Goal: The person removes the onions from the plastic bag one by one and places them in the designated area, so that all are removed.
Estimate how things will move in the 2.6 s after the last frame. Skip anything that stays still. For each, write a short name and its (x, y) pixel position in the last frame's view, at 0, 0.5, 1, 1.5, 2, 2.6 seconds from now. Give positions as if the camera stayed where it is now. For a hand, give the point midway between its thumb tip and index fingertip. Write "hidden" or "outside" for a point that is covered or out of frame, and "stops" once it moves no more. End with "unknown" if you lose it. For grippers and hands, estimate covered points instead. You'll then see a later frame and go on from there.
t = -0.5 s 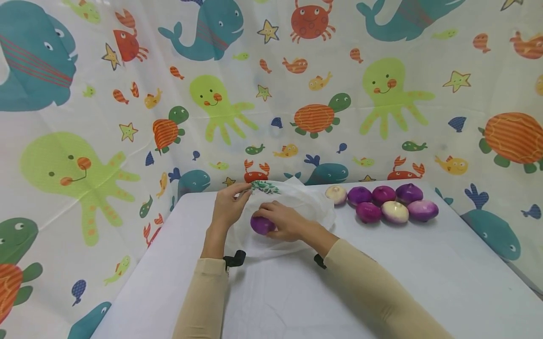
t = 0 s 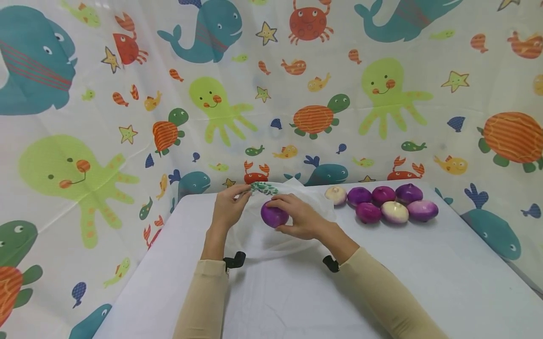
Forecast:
purple onion: (274, 214) (287, 205) (311, 189) (326, 187) (339, 187) hidden
right hand: (266, 220) (279, 210) (303, 193) (317, 189) (329, 189) unknown

